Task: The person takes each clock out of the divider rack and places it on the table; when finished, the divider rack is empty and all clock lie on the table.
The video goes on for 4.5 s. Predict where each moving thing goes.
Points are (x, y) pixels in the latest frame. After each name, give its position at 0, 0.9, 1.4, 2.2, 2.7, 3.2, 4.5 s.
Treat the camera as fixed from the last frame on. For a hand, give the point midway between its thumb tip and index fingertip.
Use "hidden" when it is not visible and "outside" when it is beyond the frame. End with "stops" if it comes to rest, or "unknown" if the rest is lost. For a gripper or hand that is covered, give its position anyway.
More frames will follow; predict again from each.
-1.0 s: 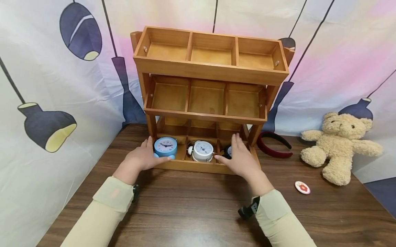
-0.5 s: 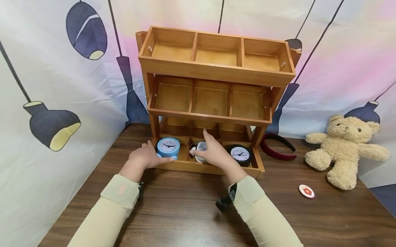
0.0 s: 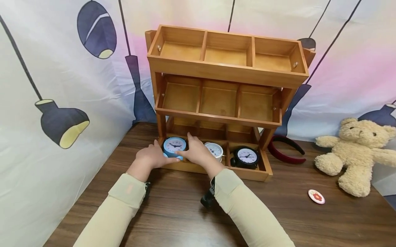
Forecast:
blue alarm clock: (174, 148) (172, 147) (172, 147) (173, 144) (174, 141) (176, 139) (178, 192)
right hand: (177, 142) (169, 146) (170, 146) (171, 143) (172, 140) (175, 134) (173, 189)

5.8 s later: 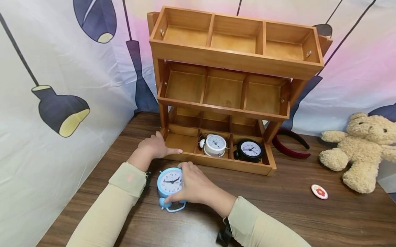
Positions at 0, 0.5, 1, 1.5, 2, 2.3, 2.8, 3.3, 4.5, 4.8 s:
white alarm clock: (215, 145) (215, 145) (214, 144) (214, 144) (213, 144) (213, 144) (213, 143) (213, 143) (217, 136) (220, 145)
right hand: (166, 184) (187, 149) (205, 140) (208, 139) (207, 141) (207, 141) (207, 141) (206, 141) (211, 130) (211, 140)

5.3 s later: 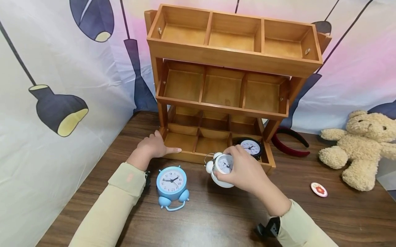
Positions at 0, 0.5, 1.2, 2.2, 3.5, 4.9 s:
white alarm clock: (223, 169) (226, 184) (226, 187) stops
black alarm clock: (249, 149) (249, 149) (249, 149) (247, 149) (246, 148) (258, 145)
right hand: (215, 165) (217, 181) (217, 186) (239, 142) (242, 146) (254, 140)

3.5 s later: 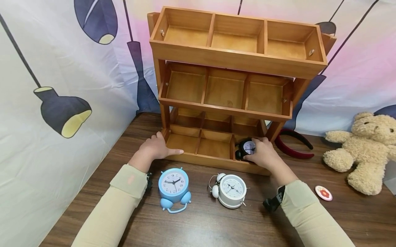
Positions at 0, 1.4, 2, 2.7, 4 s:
black alarm clock: (249, 150) (260, 147) (280, 161) (297, 186) (298, 195)
right hand: (244, 148) (256, 142) (274, 155) (292, 180) (293, 187)

